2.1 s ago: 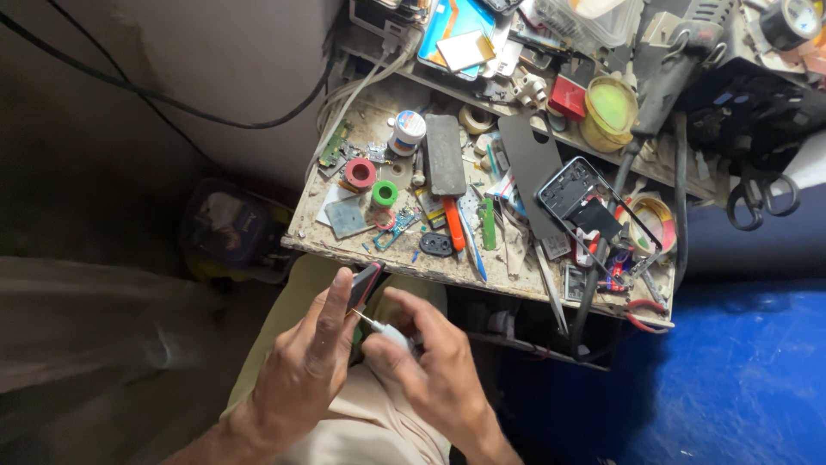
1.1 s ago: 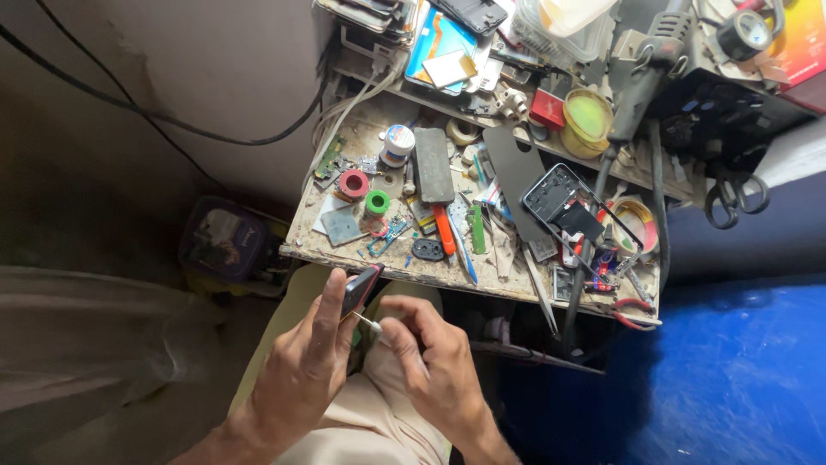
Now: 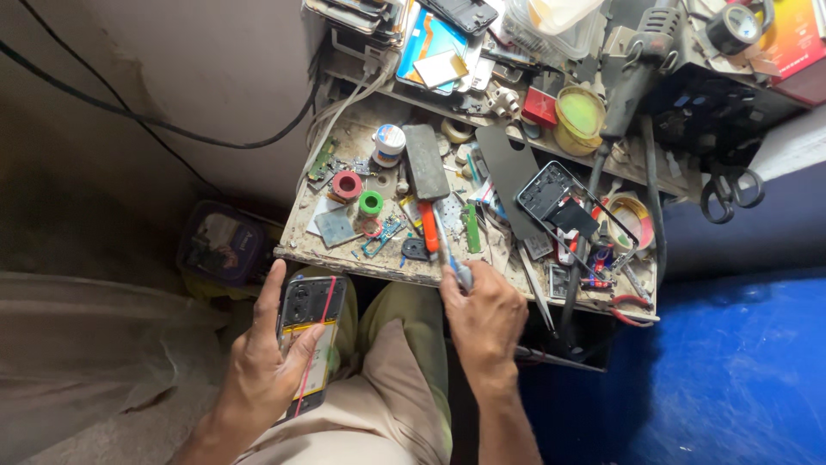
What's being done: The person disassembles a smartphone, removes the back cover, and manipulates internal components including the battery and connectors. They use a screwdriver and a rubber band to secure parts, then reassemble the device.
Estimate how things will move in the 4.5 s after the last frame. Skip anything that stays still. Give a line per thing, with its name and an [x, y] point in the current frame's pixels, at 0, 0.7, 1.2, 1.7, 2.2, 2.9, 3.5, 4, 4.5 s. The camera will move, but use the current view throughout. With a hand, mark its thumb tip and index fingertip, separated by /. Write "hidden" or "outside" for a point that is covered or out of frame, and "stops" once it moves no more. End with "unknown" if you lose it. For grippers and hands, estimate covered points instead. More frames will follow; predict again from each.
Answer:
opened smartphone with pink rubber band: [310, 338] [312, 370] [339, 351] [375, 341] [370, 337] [366, 337] [363, 331] [362, 312] [357, 315]
silver precision screwdriver: [461, 273] [509, 284] [508, 294] [423, 326] [416, 332] [425, 342] [423, 332] [407, 327] [412, 340]
orange utility knife: [429, 226] [410, 219] stops
blue-handled tweezers: [443, 240] [419, 243] stops
left hand: [317, 332]/[275, 263] [311, 342]/[316, 312] [338, 331]/[314, 262] [380, 327]/[391, 314] [371, 319]/[382, 315] [374, 322]/[382, 317] [366, 331]/[377, 306] [360, 346]/[375, 313] [353, 348]/[371, 315]
right hand: [448, 270]/[465, 274] [496, 281]/[508, 270] [498, 288]/[506, 280] [434, 330]/[432, 324] [423, 337]/[424, 325] [413, 347]/[416, 324] [416, 337]/[421, 316] [408, 329]/[414, 318] [396, 351]/[412, 312]

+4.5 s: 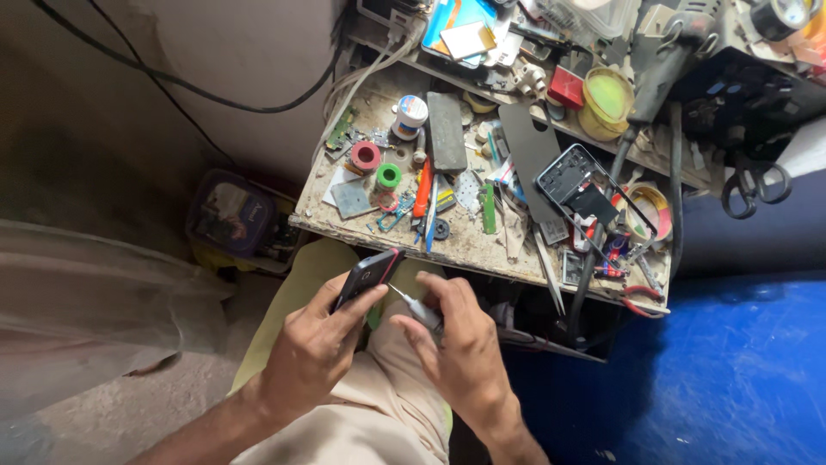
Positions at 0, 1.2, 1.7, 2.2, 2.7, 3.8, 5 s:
opened smartphone with pink rubber band: [365, 282] [370, 283] [368, 280] [353, 305] [363, 313] [373, 321] [376, 307]
silver precision screwdriver: [421, 311] [426, 312] [418, 307] [493, 267] [464, 292] [433, 322] [408, 290]
left hand: [360, 316]/[381, 283] [364, 316]/[385, 284] [360, 316]/[381, 284] [358, 303]/[369, 279] [372, 297]/[383, 280] [380, 299]/[393, 298] [373, 311]/[387, 288]
right hand: [403, 321]/[423, 282] [411, 319]/[427, 281] [407, 307]/[416, 289] [481, 261]/[495, 252] [452, 298]/[465, 285] [414, 328]/[428, 306] [397, 293]/[404, 274]

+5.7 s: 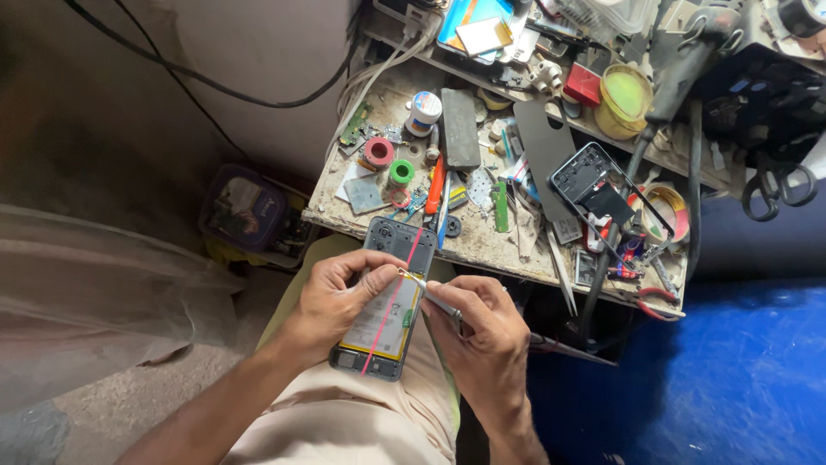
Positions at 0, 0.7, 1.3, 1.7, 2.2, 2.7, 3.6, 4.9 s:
silver precision screwdriver: [441, 301] [449, 304] [426, 280] [424, 278] [434, 285] [442, 307] [445, 309] [420, 289]
left hand: [392, 271]/[406, 269] [392, 273]/[406, 272] [389, 294]/[401, 272] [390, 299]/[403, 279] [388, 293]/[400, 278] [386, 280]/[397, 275] [388, 286]/[398, 280] [377, 308]/[396, 282]
right hand: [423, 303]/[433, 283] [429, 303]/[440, 280] [411, 283]/[423, 265] [407, 282]/[418, 260] [419, 287]/[431, 268] [421, 311]/[431, 291] [423, 310]/[434, 290] [408, 292]/[417, 269]

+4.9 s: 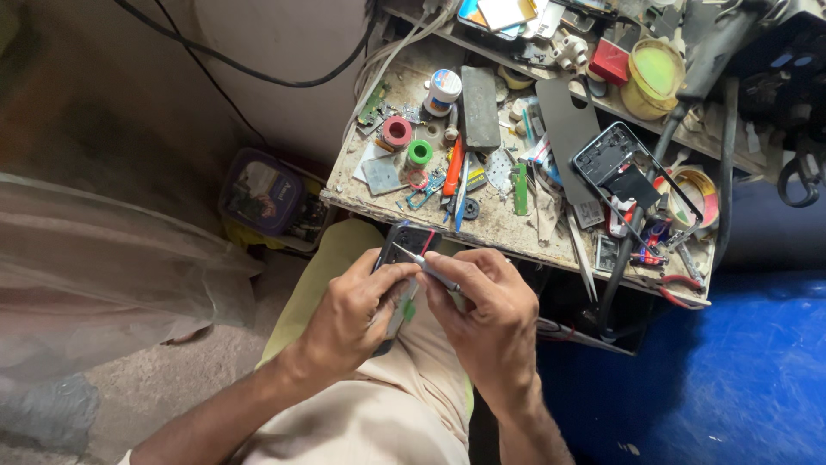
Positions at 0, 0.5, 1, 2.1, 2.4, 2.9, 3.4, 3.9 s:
opened smartphone with pink rubber band: [400, 284] [397, 268] [393, 258] [396, 260] [397, 257] [396, 261] [397, 260] [376, 293]
silver precision screwdriver: [436, 274] [440, 281] [433, 281] [433, 283] [441, 288] [430, 283] [437, 286] [536, 202]
left hand: [392, 294]/[412, 267] [390, 301]/[412, 264] [377, 296]/[401, 266] [377, 297]/[401, 266] [380, 297]/[401, 267] [378, 296]/[403, 265] [380, 297]/[403, 266] [380, 295]/[394, 277]
right hand: [425, 277]/[433, 253] [413, 294]/[447, 250] [415, 282]/[434, 267] [426, 275]/[429, 272] [423, 289]/[440, 272] [430, 273]/[432, 268] [424, 294]/[443, 259] [514, 194]/[527, 181]

